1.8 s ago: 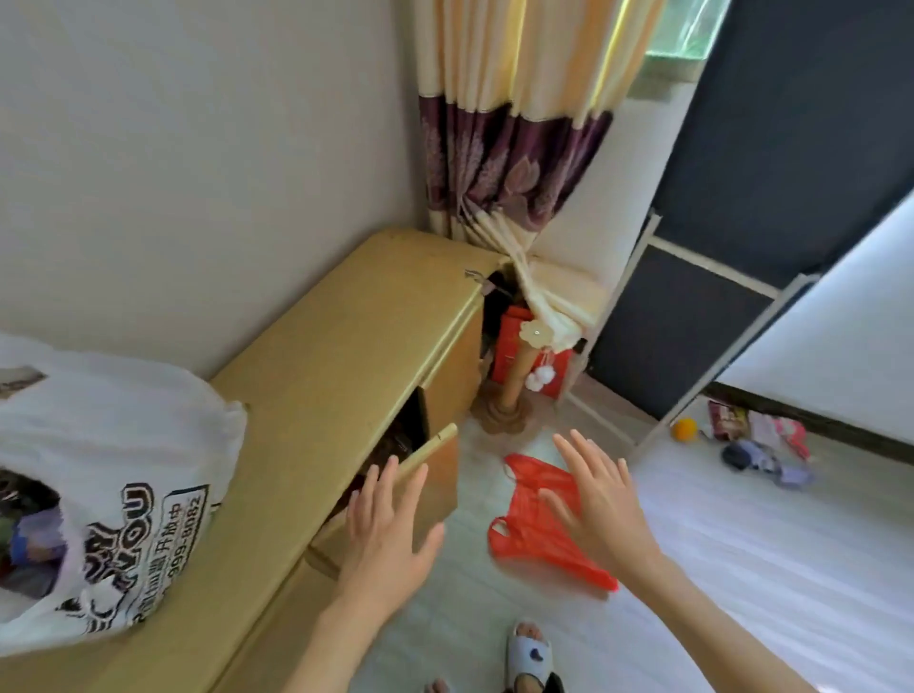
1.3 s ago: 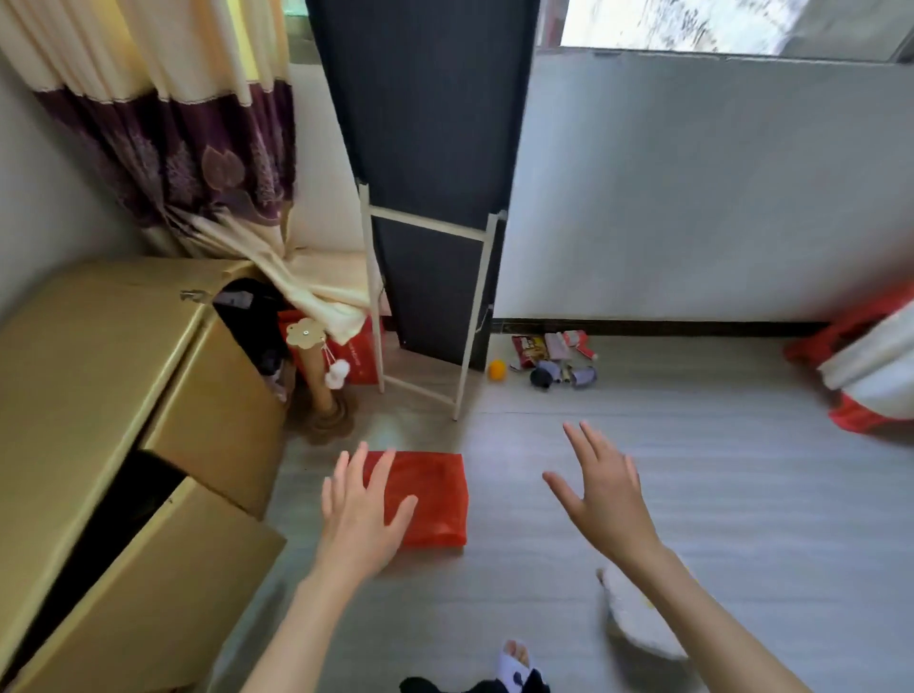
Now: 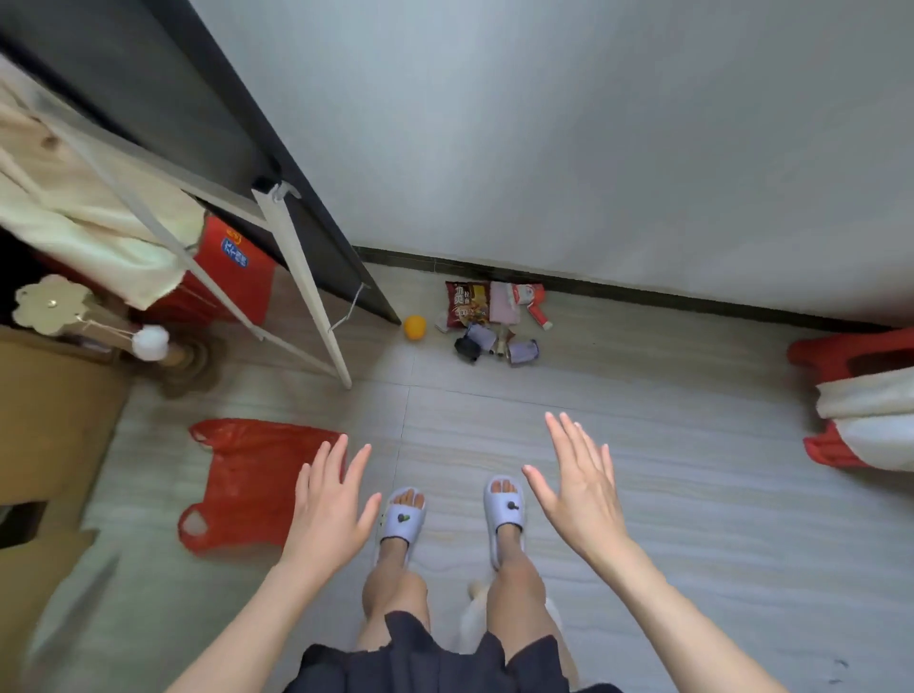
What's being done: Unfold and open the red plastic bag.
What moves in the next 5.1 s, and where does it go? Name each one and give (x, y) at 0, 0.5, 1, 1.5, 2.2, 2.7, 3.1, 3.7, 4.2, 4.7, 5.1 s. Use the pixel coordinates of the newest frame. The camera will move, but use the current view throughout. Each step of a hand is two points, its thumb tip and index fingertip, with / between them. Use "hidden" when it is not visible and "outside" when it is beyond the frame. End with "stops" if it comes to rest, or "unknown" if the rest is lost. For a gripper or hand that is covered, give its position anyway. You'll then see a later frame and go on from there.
red plastic bag: (260, 483) (260, 483) (260, 483) (359, 450) (409, 443) (426, 430) (446, 426) (428, 434) (441, 423) (425, 452) (431, 459)
left hand: (375, 493)/(362, 449) (417, 506)/(406, 491) (361, 471)/(337, 461) (402, 457)/(401, 443) (397, 455)/(400, 444) (374, 423)/(375, 419) (390, 436)/(389, 428) (419, 419)/(418, 415) (374, 429)/(350, 419) (416, 444)/(422, 443) (409, 453)/(415, 464)
right hand: (527, 461)/(550, 408) (484, 446)/(484, 414) (431, 440)/(436, 431) (434, 440)/(430, 426) (435, 402)/(436, 394) (444, 434)/(438, 422) (474, 416)/(469, 412) (435, 416)/(435, 409) (465, 412)/(462, 418) (459, 421)/(456, 419) (465, 426)/(464, 420)

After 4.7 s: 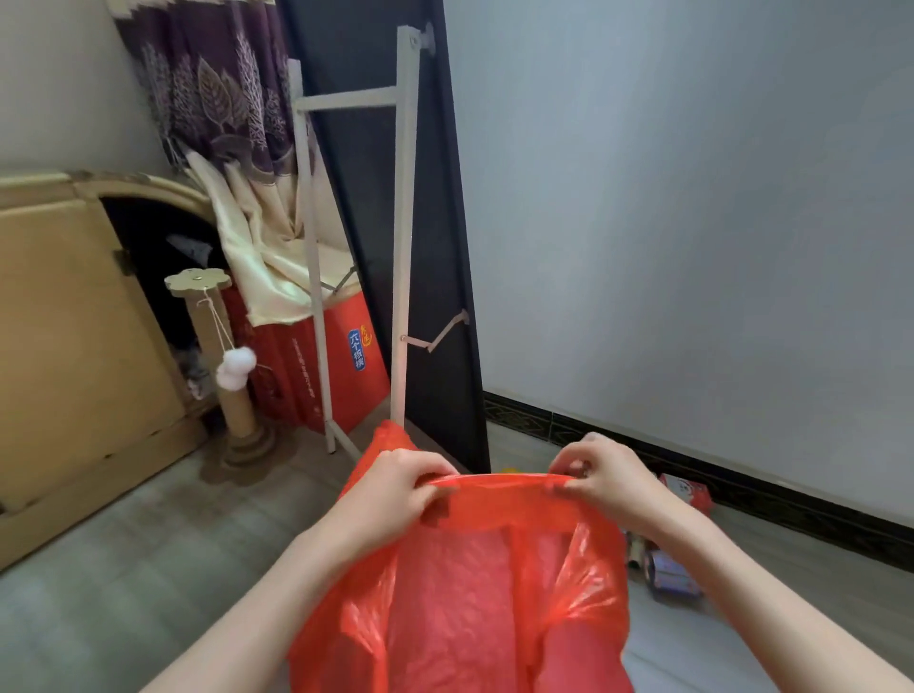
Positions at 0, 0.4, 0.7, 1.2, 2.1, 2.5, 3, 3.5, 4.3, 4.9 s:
red plastic bag: (464, 586) (470, 604) (500, 579) (525, 565) (532, 582) (518, 584) (519, 612) (499, 593) (508, 582) (463, 582)
left hand: (453, 480)/(464, 484) (435, 476)/(437, 497) (409, 432)/(415, 468) (419, 458)/(417, 426) (436, 429)/(453, 443) (425, 426)/(443, 436) (524, 513)/(533, 435) (437, 447)/(438, 455) (457, 441)/(440, 393) (429, 423)/(425, 435)
right hand: (545, 485)/(540, 479) (555, 496)/(555, 477) (586, 476)/(575, 466) (595, 423)/(599, 462) (527, 441)/(531, 419) (553, 450)/(550, 450) (543, 430)/(532, 454) (595, 414)/(587, 409) (557, 437)/(545, 444) (567, 456)/(560, 446)

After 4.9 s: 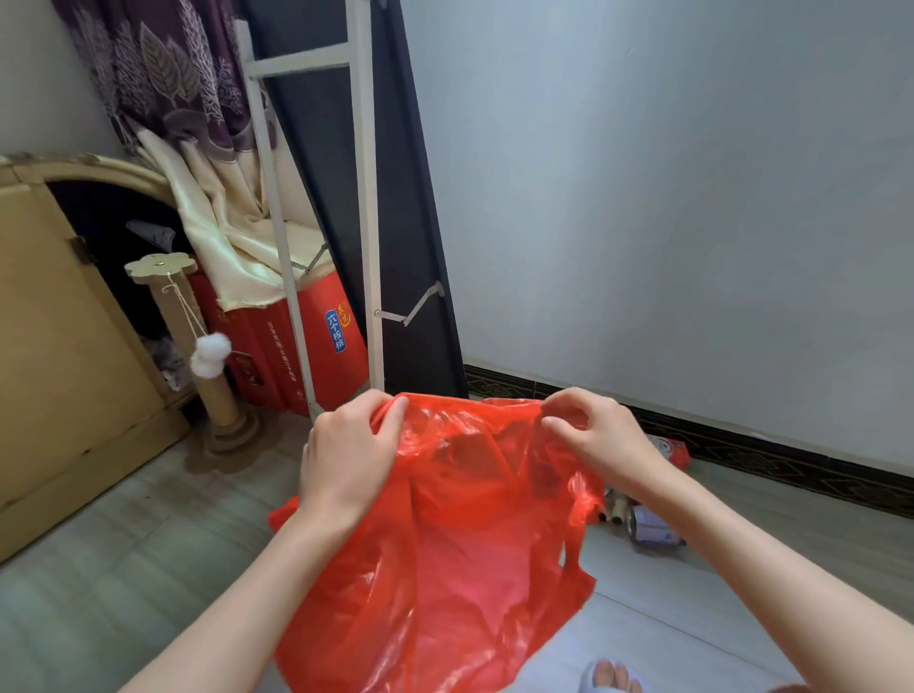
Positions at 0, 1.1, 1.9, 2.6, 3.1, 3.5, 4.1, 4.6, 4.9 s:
red plastic bag: (443, 543) (475, 516) (493, 556) (418, 521) (423, 513) (445, 527) (500, 541) (488, 549) (503, 554)
left hand: (401, 393)/(399, 405) (443, 387)/(458, 395) (472, 419)/(486, 410) (349, 375)/(366, 377) (327, 376)/(346, 374) (434, 453)/(437, 370) (413, 391)/(417, 405) (371, 400)/(373, 443) (490, 449)/(470, 392)
right hand: (542, 417)/(534, 408) (488, 427)/(492, 383) (528, 362)/(516, 386) (554, 399)/(542, 409) (550, 415)/(534, 415) (551, 401)/(538, 404) (533, 389)/(548, 374) (576, 400)/(551, 393) (522, 419)/(510, 414)

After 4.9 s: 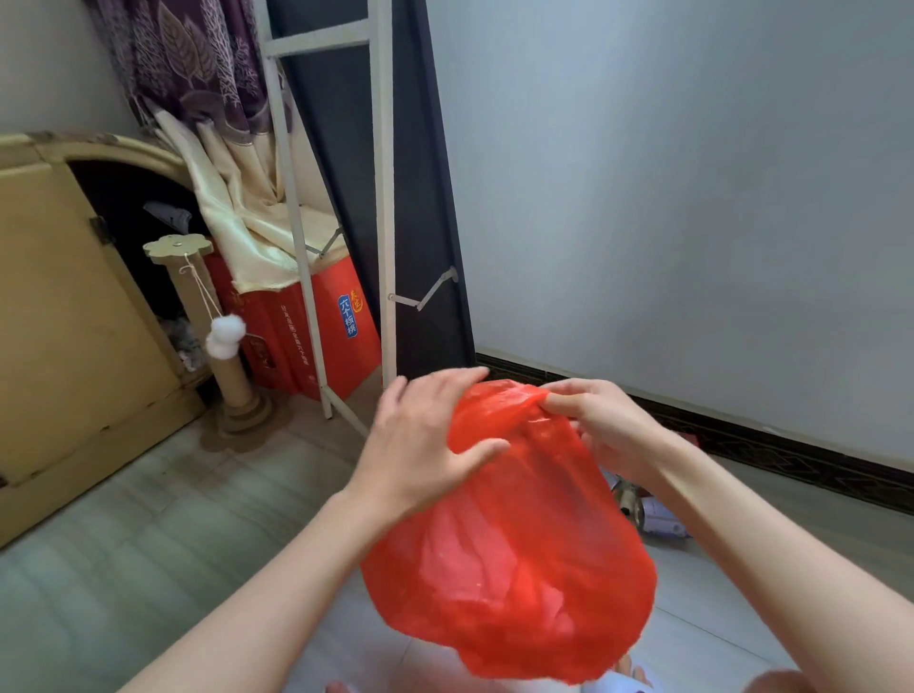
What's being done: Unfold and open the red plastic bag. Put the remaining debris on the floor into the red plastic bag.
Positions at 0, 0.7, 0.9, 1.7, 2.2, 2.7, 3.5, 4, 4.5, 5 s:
red plastic bag: (514, 536) (499, 534) (518, 544) (488, 569) (496, 573) (498, 574) (488, 565) (475, 561) stops
left hand: (504, 432)/(485, 375) (407, 376)/(423, 380) (384, 401)/(401, 382) (464, 444)/(458, 442) (459, 475)/(473, 456) (490, 565)/(483, 561) (511, 580)/(516, 585) (517, 538)/(520, 531) (567, 488)/(563, 459) (576, 497)/(572, 473)
right hand: (536, 404)/(524, 399) (548, 401)/(535, 406) (537, 380)/(539, 412) (513, 434)/(518, 446) (532, 497)/(537, 508) (533, 557)/(512, 525) (514, 550)/(510, 555) (551, 550)/(551, 541) (675, 533)/(668, 500) (683, 549)/(675, 518)

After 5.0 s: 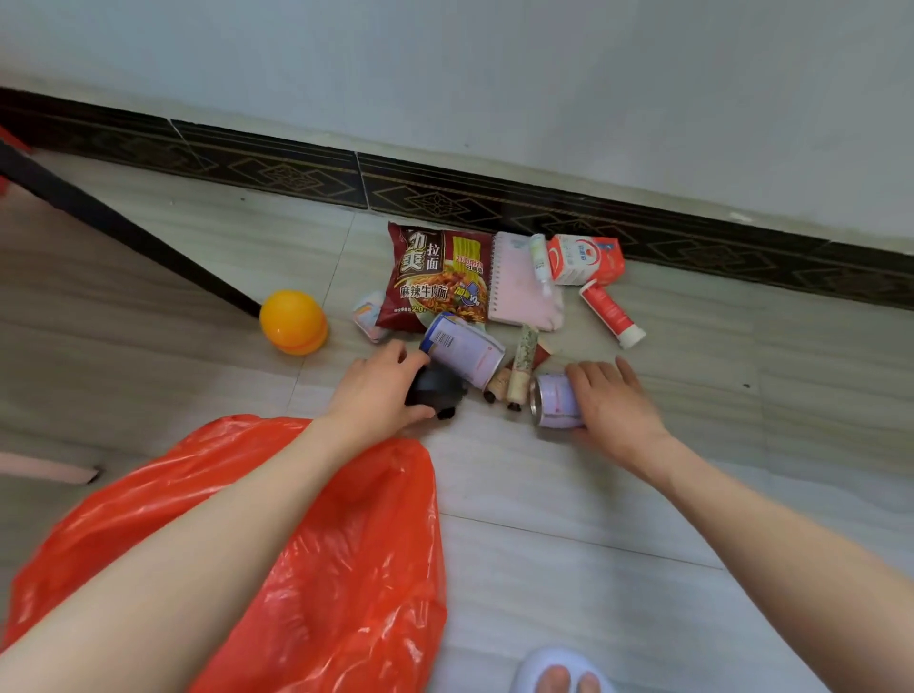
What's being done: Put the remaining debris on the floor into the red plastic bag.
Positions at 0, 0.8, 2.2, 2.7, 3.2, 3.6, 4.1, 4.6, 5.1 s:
black round container: (436, 386) (185, 575) (216, 512) stops
lavender drink can: (566, 400) (312, 568) (299, 530) stops
lavender drink can: (463, 350) (463, 350) (433, 422) (439, 406) (335, 412) (182, 573) (253, 574) (241, 599) (241, 599)
pair of small cream tubes: (517, 369) (517, 369) (517, 377) (514, 395) (452, 412) (278, 539) (269, 599) (292, 598) (292, 598)
left hand: (431, 407)/(422, 359) (183, 629)/(167, 570) (413, 441)/(444, 386) (432, 423)/(445, 365) (315, 487)/(319, 383) (132, 680)/(141, 577) (204, 638)/(189, 584) (286, 425)/(293, 381) (301, 334)/(320, 292)
right hand: (595, 438)/(585, 391) (313, 604)/(335, 528) (547, 407)/(521, 364) (538, 430)/(526, 394) (419, 451)/(437, 415) (255, 584)/(271, 519) (251, 605)/(260, 579) (388, 397)/(395, 340) (413, 310)/(427, 261)

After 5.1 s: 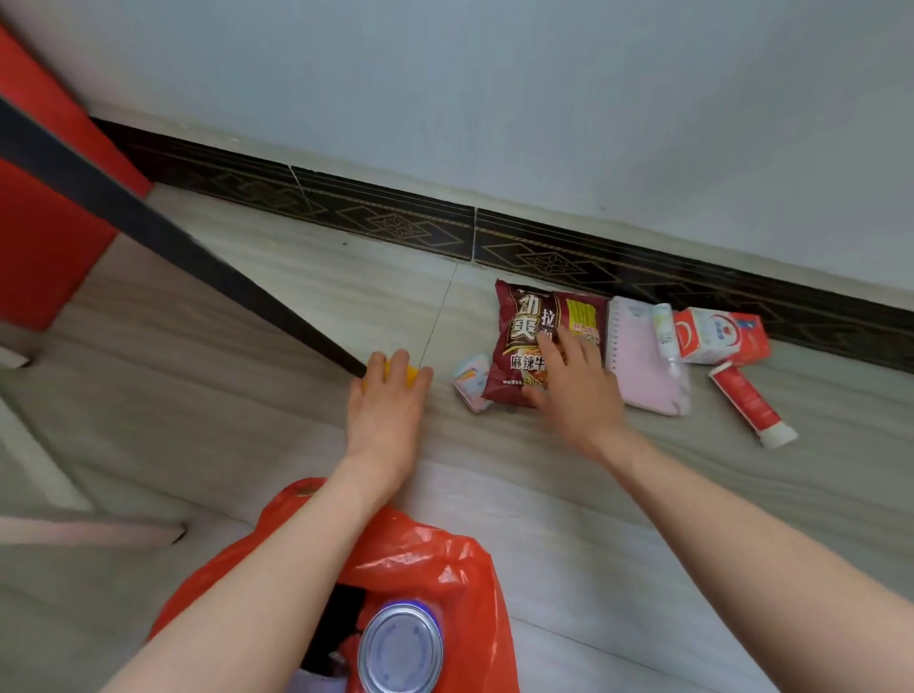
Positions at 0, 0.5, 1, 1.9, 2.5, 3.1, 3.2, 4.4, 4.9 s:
orange plastic egg capsule: (400, 376) (401, 423) (259, 618) (220, 691) outside outside stops
maroon instant noodle packet: (546, 340) (542, 335) (448, 490) (353, 627) (367, 600) (353, 625) stops
small pastel patterned case: (474, 383) (474, 383) (474, 383) (474, 383) (474, 383) (474, 383) (474, 383) (482, 399) (321, 606)
red tube with white cap: (751, 404) (751, 404) (751, 404) (751, 404) (751, 404) (751, 404) (751, 404) (669, 369) (539, 642)
small white-green tube: (665, 333) (665, 333) (665, 333) (665, 333) (665, 333) (665, 333) (665, 333) (635, 333) (442, 634)
left hand: (405, 402)/(426, 356) (420, 449)/(407, 381) (294, 692)/(290, 547) outside/(214, 618) outside/(244, 648) (464, 502)/(472, 424) (482, 472)/(485, 404) (483, 415)/(485, 363) (341, 646)/(326, 541)
right hand: (524, 383)/(541, 329) (559, 358)/(559, 354) (488, 571)/(501, 573) outside outside/(306, 678) (709, 507)/(730, 437) (710, 488)/(732, 427) (639, 364)/(654, 382) (485, 691)/(513, 684)

